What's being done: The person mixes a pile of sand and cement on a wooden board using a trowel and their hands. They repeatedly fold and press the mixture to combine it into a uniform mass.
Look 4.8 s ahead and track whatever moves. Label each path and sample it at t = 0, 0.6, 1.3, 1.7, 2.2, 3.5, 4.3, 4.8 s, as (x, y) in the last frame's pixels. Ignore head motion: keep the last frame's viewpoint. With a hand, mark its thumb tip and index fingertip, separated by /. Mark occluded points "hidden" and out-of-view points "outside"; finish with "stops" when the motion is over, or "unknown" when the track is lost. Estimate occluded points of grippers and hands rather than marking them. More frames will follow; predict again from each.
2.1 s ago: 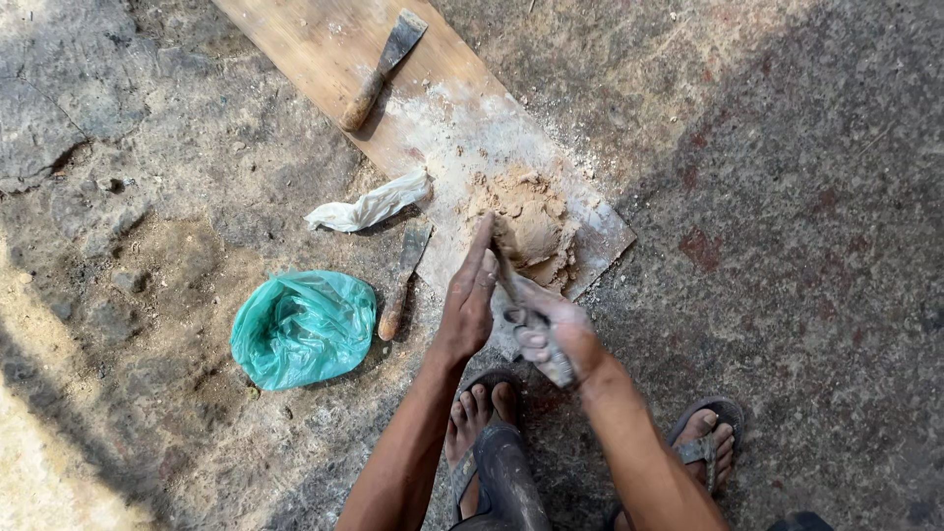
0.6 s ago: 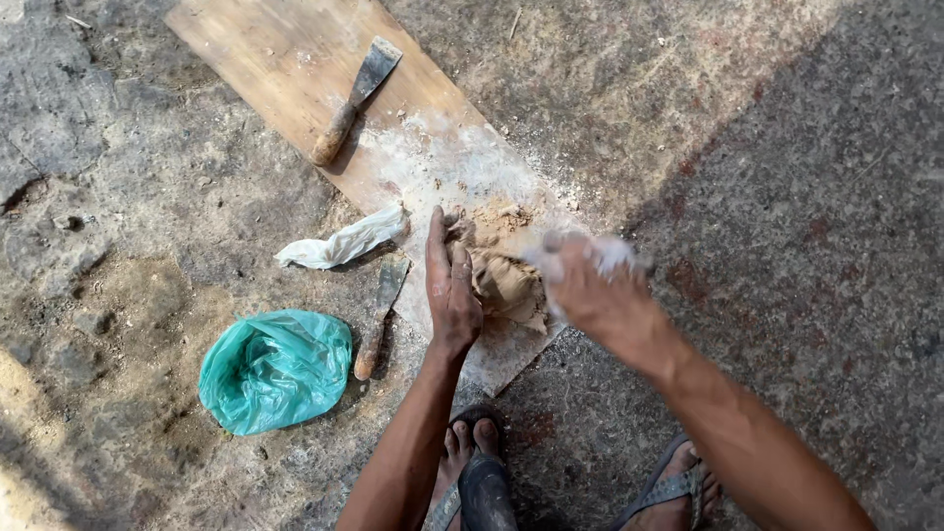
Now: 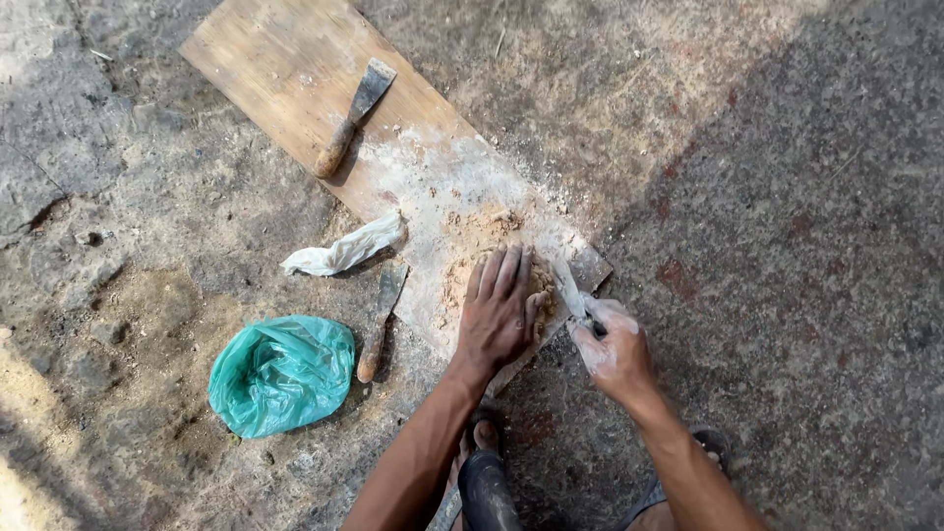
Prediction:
tan lump of sand and cement mixture: (499, 273) (511, 281) (504, 257) (508, 255) (514, 254) (495, 262) (486, 258) (485, 301)
powder-coated trowel with grey and yellow handle: (575, 299) (565, 320) (495, 321) (507, 317) (510, 319) (571, 262) (509, 314) (558, 333)
left hand: (540, 298)/(527, 257) (486, 276)/(483, 239) (474, 248)/(476, 220) (478, 231)/(491, 209) (506, 224)/(508, 224) (477, 242)/(460, 210) (491, 287)/(481, 254) (501, 330)/(456, 261)
right hand: (574, 330)/(578, 308) (571, 325)/(564, 320) (496, 383)/(501, 375) (512, 369)/(503, 316) (527, 393)/(522, 356) (603, 273)/(593, 262) (518, 353)/(519, 339) (587, 360)/(577, 335)

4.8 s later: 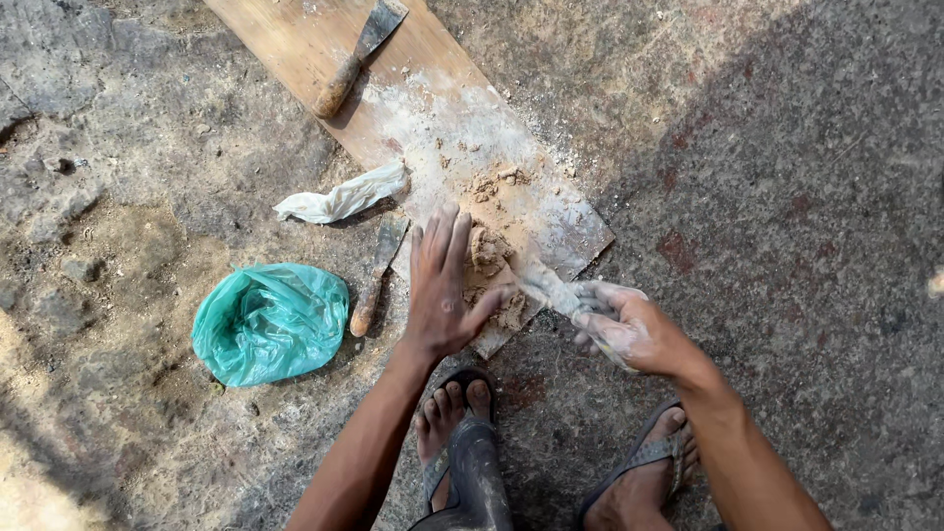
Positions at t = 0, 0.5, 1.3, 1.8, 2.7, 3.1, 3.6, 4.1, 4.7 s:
tan lump of sand and cement mixture: (491, 258) (493, 273) (503, 256) (499, 224) (495, 223) (490, 218) (492, 230) (488, 224) (477, 213)
powder-coated trowel with grey and yellow handle: (561, 296) (538, 330) (530, 297) (533, 297) (517, 281) (490, 259) (534, 258) (541, 252) (510, 224)
left hand: (508, 286)/(466, 214) (502, 316)/(472, 240) (510, 217)/(497, 210) (500, 212)/(504, 183) (478, 195)/(483, 188) (467, 182)/(469, 180) (462, 219)/(460, 177) (484, 231)/(439, 186) (493, 245)/(444, 206)
right hand: (589, 323)/(579, 300) (536, 342)/(536, 327) (543, 336)/(543, 299) (538, 332)/(551, 284) (499, 298)/(509, 274) (492, 315)/(493, 296) (544, 323)/(538, 228) (561, 290)/(555, 286) (530, 277)/(530, 280)

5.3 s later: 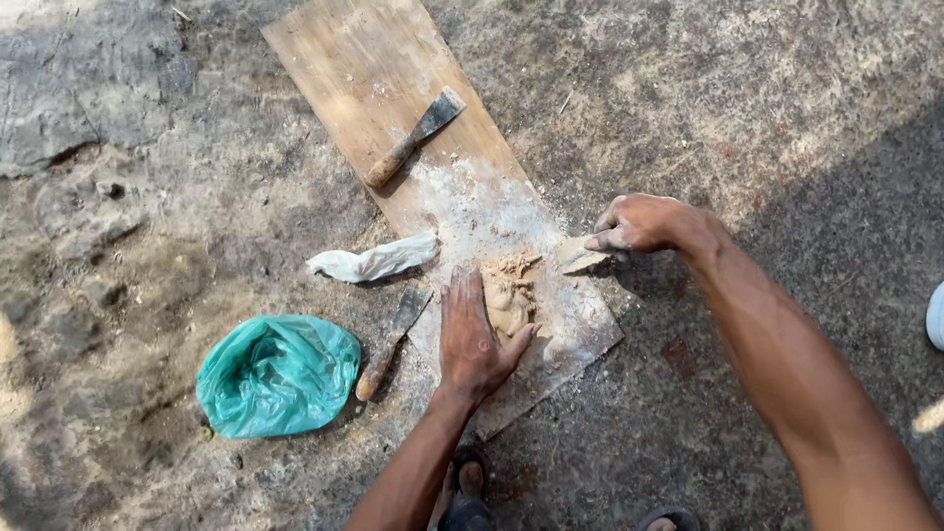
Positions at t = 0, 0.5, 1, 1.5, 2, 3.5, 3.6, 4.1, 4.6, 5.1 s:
tan lump of sand and cement mixture: (506, 295) (507, 297) (502, 297) (511, 300) (520, 315) (494, 312) (494, 312) (495, 311) (503, 321) (515, 305)
powder-coated trowel with grey and yellow handle: (583, 254) (532, 255) (522, 321) (522, 335) (626, 347) (573, 401) (556, 398) (530, 400) (527, 344) (597, 360)
left hand: (535, 327)/(474, 270) (532, 333)/(475, 275) (494, 311)/(481, 269) (505, 299)/(489, 257) (502, 285)/(511, 262) (485, 391)/(444, 344) (507, 384)/(454, 340) (494, 398)/(459, 350) (477, 327)/(472, 274) (567, 303)/(525, 241)
right hand: (599, 247)/(617, 259) (529, 256)/(533, 258) (518, 385)/(520, 394) (520, 391)/(523, 366) (646, 358)/(640, 373) (596, 419)/(596, 436) (580, 414)/(577, 426) (537, 405)/(535, 422) (534, 388)/(532, 372) (588, 387)/(598, 367)

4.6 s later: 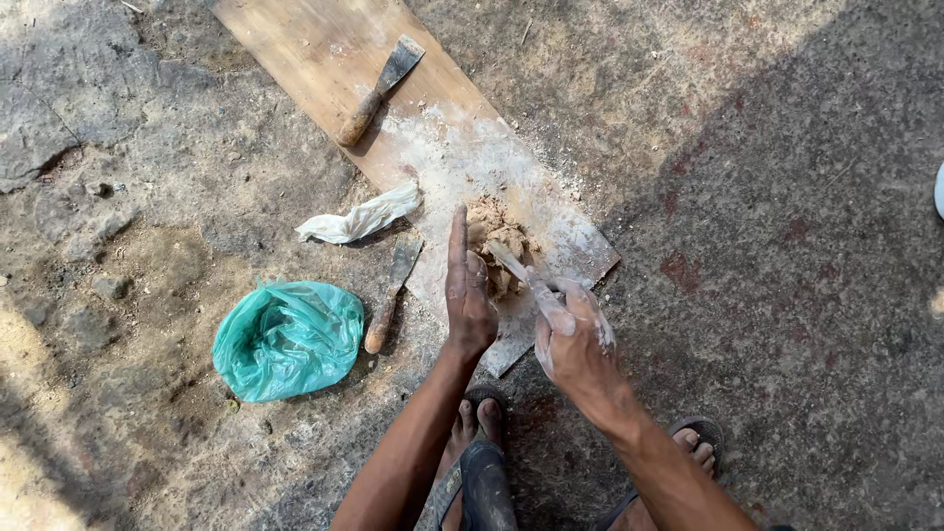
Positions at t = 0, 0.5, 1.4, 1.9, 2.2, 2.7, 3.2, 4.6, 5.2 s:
powder-coated trowel with grey and yellow handle: (524, 274) (597, 282) (492, 323) (524, 308) (531, 279) (539, 291) (520, 289) (529, 300) (533, 297)
narrow scraper with orange wooden handle: (389, 298) (389, 298) (389, 298) (389, 298) (389, 298) (389, 298) (389, 298) (528, 313) (527, 311)
left hand: (466, 255)/(456, 209) (556, 228)/(506, 175) (493, 326)/(459, 271) (507, 334)/(488, 265) (458, 269)/(460, 226) (469, 269)/(449, 227) (443, 234)/(440, 217) (519, 364)/(520, 320) (518, 361)/(519, 313)
right hand: (537, 315)/(533, 301) (591, 308)/(599, 290) (493, 332)/(494, 350) (527, 323)/(518, 335) (536, 313)/(534, 288) (538, 316)/(545, 296) (475, 321)/(502, 303) (529, 327)/(532, 295) (532, 329)/(540, 299)

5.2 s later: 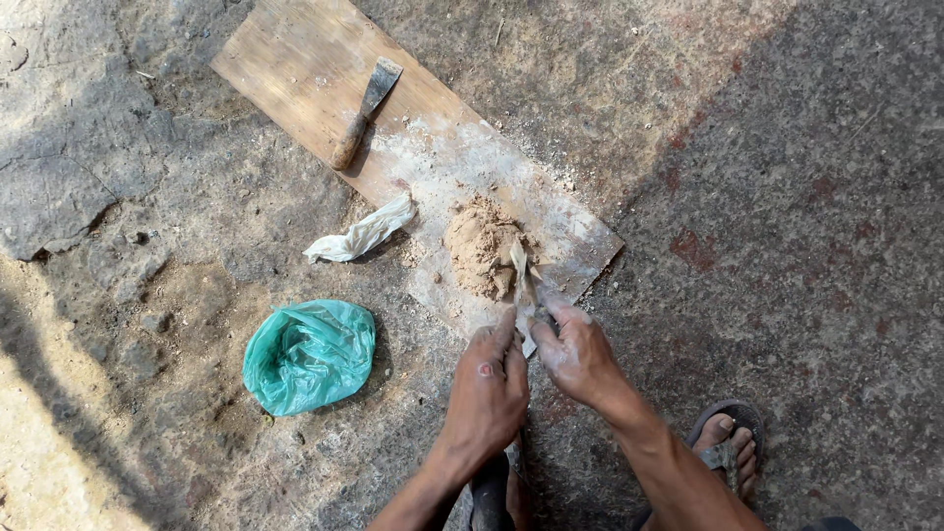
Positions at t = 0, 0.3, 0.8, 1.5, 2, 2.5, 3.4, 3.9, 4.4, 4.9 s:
powder-coated trowel with grey and yellow handle: (531, 291) (544, 291) (541, 280) (537, 272) (514, 310) (532, 301) (556, 278) (593, 306) (563, 284) (597, 260)
narrow scraper with orange wooden handle: (518, 305) (493, 299) (521, 310) (486, 305) (492, 296) (511, 297) (448, 320) (432, 339) hidden hidden
left hand: (514, 355)/(513, 308) (494, 340)/(491, 297) (521, 363)/(523, 318) (488, 344)/(483, 306) (501, 334)/(497, 298) (512, 356)/(512, 308) (453, 362)/(441, 331) (445, 364)/(417, 335) (443, 289)/(448, 284) (482, 242)/(448, 204)
right hand: (532, 322)/(540, 292) (540, 314)/(540, 278) (543, 313)/(545, 278) (542, 315)/(537, 330) (515, 338)/(519, 319) (530, 329)/(538, 321) (569, 312)/(563, 297) (616, 315)/(609, 319) (594, 302)/(592, 304) (621, 273)/(623, 273)

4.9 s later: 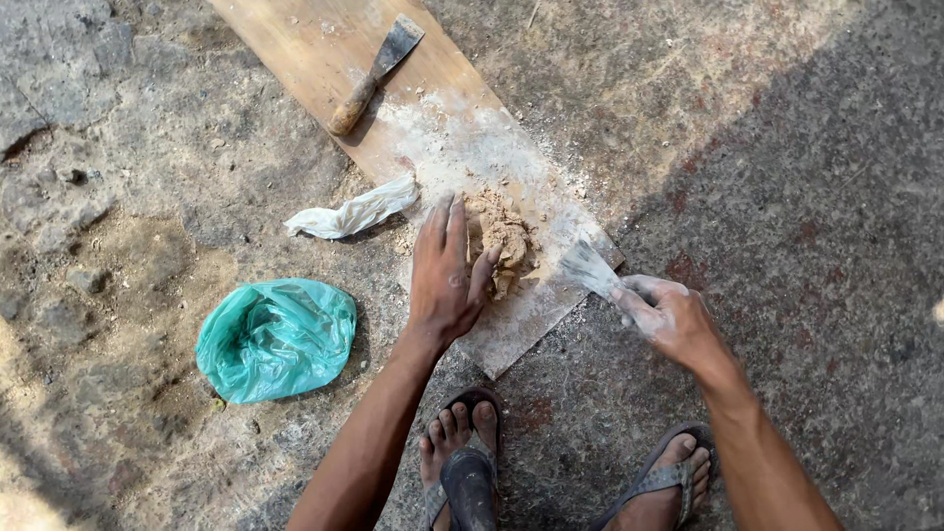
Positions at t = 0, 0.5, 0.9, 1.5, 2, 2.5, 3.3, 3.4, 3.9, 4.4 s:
tan lump of sand and cement mixture: (497, 240) (501, 234) (502, 228) (499, 249) (500, 258) (532, 241) (492, 226) (495, 223) (547, 233) (551, 218)
powder-coated trowel with grey and yellow handle: (599, 276) (559, 258) (520, 269) (551, 331) (517, 341) (593, 290) (604, 333) (603, 324) (622, 304) (599, 257)
left hand: (495, 248)/(461, 199) (503, 220)/(477, 178) (514, 221)/(492, 175) (488, 222)/(496, 198) (486, 222)/(496, 208) (548, 206)/(544, 192) (593, 196)/(566, 159) (566, 184)/(540, 150) (533, 184)/(517, 149) (544, 131)/(515, 97)
right hand: (622, 294)/(621, 292) (561, 272)/(561, 267) (524, 317)/(517, 300) (567, 355)/(564, 327) (501, 323)/(501, 335) (561, 270)/(553, 278) (598, 351)/(603, 359) (602, 349)/(605, 356) (624, 342)/(618, 324) (611, 271)/(603, 272)

